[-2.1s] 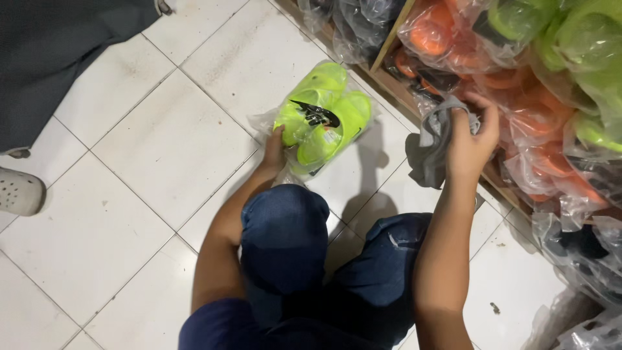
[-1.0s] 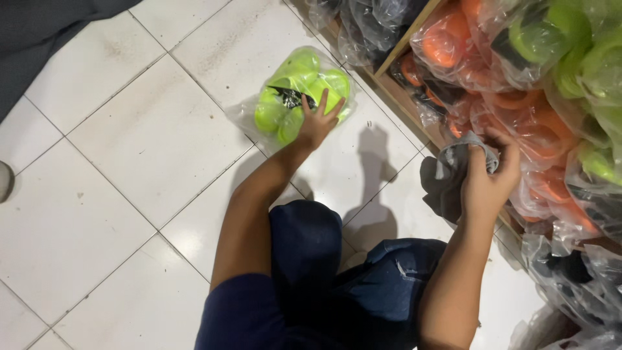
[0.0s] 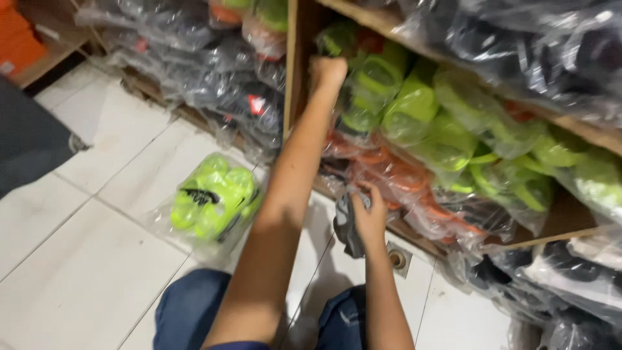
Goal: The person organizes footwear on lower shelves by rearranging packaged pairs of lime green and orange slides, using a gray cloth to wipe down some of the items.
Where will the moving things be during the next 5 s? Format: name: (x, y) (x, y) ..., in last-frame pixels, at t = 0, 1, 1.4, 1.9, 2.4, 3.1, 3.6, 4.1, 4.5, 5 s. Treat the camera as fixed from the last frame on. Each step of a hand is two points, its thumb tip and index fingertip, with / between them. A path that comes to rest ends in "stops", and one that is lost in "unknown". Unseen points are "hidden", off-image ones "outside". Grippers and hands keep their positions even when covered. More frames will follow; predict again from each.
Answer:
gray cloth: (348, 222) (367, 201) (361, 200) (354, 208) (357, 212) (358, 211) (363, 213) (363, 213) (378, 201) (367, 201)
bagged lime green slides with red tag: (360, 63) (355, 75) (270, 141) (205, 180) (208, 177) (219, 178) stops
lime green slides in Nike-printed bag: (358, 109) (358, 109) (358, 109) (358, 109) (358, 109) (358, 109) (356, 91) (345, 108) (340, 104) (245, 142)
left hand: (341, 68)/(323, 63) (326, 63)/(310, 61) (207, 161)/(204, 151) (159, 195)/(162, 191) (175, 177)/(152, 188) (337, 116)/(300, 91) (326, 92)/(322, 97) (338, 109)/(337, 127) (322, 111)/(328, 125) (182, 158)/(198, 160)
right hand: (356, 197)/(358, 188) (387, 175)/(423, 159) (382, 173)/(415, 162) (379, 182)/(402, 168) (378, 184)/(399, 169) (377, 185)/(403, 171) (380, 189)/(399, 175) (388, 188)/(414, 173) (394, 181)/(422, 161) (388, 175)/(414, 155)

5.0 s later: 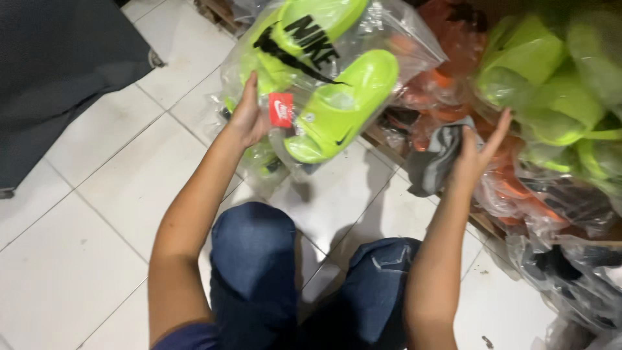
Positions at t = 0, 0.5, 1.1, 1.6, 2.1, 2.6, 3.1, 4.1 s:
gray cloth: (435, 157) (435, 161) (436, 157) (436, 158) (437, 159) (440, 151) (458, 136) (470, 119)
lime green slides in Nike-printed bag: (316, 73) (263, 81) (268, 78) (274, 70) (276, 69) (281, 62) stops
bagged orange slides: (442, 34) (442, 34) (442, 34) (442, 34) (442, 34) (431, 46) (436, 32) (384, 36)
left hand: (253, 79)/(266, 87) (224, 84)/(263, 102) (275, 85)/(246, 62) (300, 89)/(292, 70) (299, 77)/(286, 57) (426, 52)/(415, 66) (451, 59)/(448, 43) (328, 62)/(332, 36)
right hand: (470, 132)/(511, 112) (463, 132)/(502, 110) (465, 137)/(501, 115) (465, 138)/(502, 115) (466, 136)/(504, 115) (464, 134)/(503, 114) (455, 141)/(494, 116) (464, 117)/(507, 101)

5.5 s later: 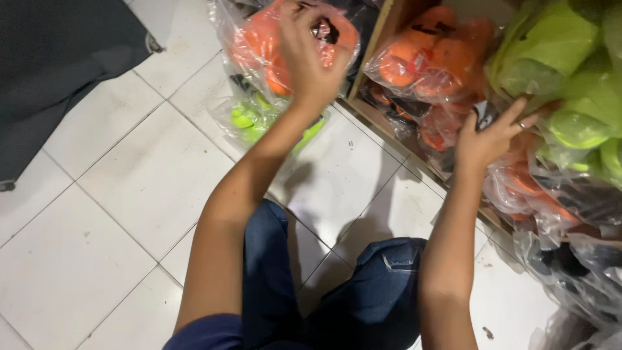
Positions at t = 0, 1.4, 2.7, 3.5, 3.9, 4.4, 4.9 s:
bagged orange slides: (287, 44) (331, 68) stops
bagged orange slides with red tag: (432, 58) (369, 77) (293, 34) (301, 49) stops
orange slides in Nike-printed bag: hidden hidden (421, 70) (434, 63) (436, 60) (432, 59) (315, 56)
left hand: (339, 50)/(330, 19) (302, 90)/(299, 87) (231, 35)/(212, 65) (424, 68)/(404, 75) (430, 54)/(410, 61) (424, 37)/(412, 35) (214, 75)/(228, 63)
right hand: (477, 120)/(529, 102) (467, 118)/(523, 104) (473, 122)/(530, 98) (471, 120)/(527, 102) (472, 114)/(527, 99) (478, 118)/(514, 107) (478, 121)/(523, 106)

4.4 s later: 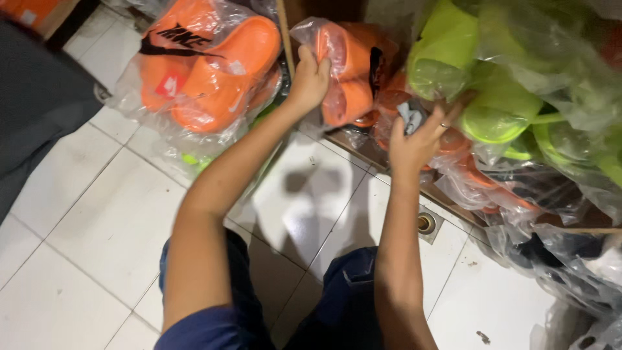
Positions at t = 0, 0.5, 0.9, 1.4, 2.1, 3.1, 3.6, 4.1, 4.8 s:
orange slides in Nike-printed bag: (345, 73) (205, 97) (171, 45) (181, 49) (180, 58) stops
bagged orange and black slides: (337, 109) (337, 109) (337, 109) (337, 109) (337, 109) (356, 81) (321, 84) (151, 18) (179, 36)
left hand: (329, 54)/(319, 54) (97, 135)/(115, 119) (112, 67)/(120, 64) (103, 65)/(152, 80) (320, 158)/(318, 157) (348, 78)/(333, 74) (272, 94)/(234, 74) outside (32, 19)/(77, 23)
right hand: (405, 124)/(437, 108) (406, 126)/(445, 105) (402, 122)/(444, 98) (403, 122)/(446, 100) (404, 122)/(449, 98) (402, 116)/(441, 99) (402, 125)/(438, 99) (400, 127)/(442, 94) (404, 128)/(441, 93)

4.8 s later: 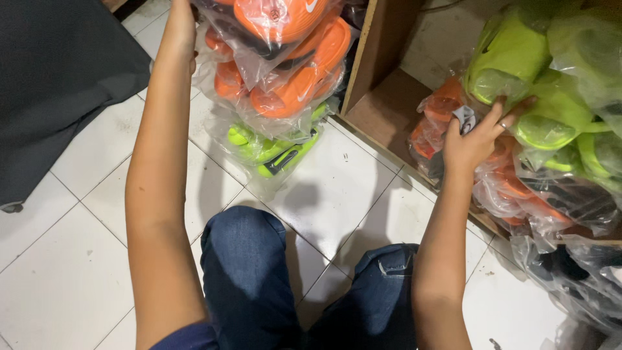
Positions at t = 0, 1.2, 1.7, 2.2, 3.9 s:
gray cloth: (465, 120) (413, 166) (388, 152) (398, 154) hidden
bagged orange and black slides: (272, 19) (244, 13) stops
bagged lime green slides: (588, 53) (588, 53) (614, 87) outside (325, 176)
left hand: outside (418, 172)/(421, 156) (404, 161)/(388, 157) (414, 148)/(409, 149) unknown
right hand: (459, 128)/(502, 99) (457, 146)/(466, 133) outside outside (403, 203)/(392, 202)

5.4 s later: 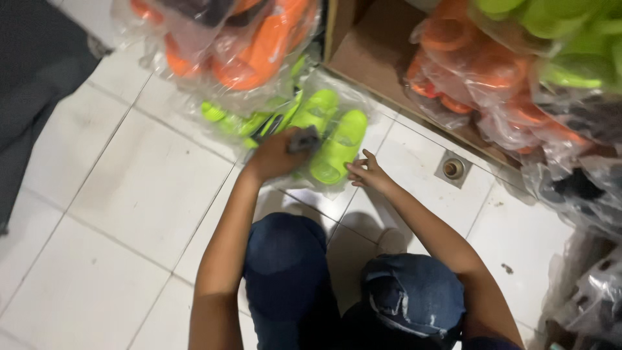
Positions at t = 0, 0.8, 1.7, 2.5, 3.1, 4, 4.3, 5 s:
gray cloth: (303, 142) (393, 170) (358, 160) (303, 165) (241, 151) (245, 156) (244, 157) (255, 143)
bagged lime green slides: (328, 138) (284, 180) stops
unwrapped lime green slide pair: hidden outside (451, 84) (344, 111) (322, 125) (318, 111) (321, 111) (326, 104)
left hand: (314, 159)/(311, 145) (406, 175)/(389, 184) (390, 142)/(372, 123) (331, 140)/(331, 116) (296, 128)/(282, 127) (290, 149)/(293, 115) (285, 148)/(283, 119) (300, 134)/(296, 118)
right hand: (343, 169)/(362, 154) (549, 5)/(556, 26) (473, 168)/(464, 137) (348, 189)/(336, 172) (316, 172)/(320, 165) (336, 156)/(337, 135) (337, 153)/(339, 136) (502, 51)/(560, 2)

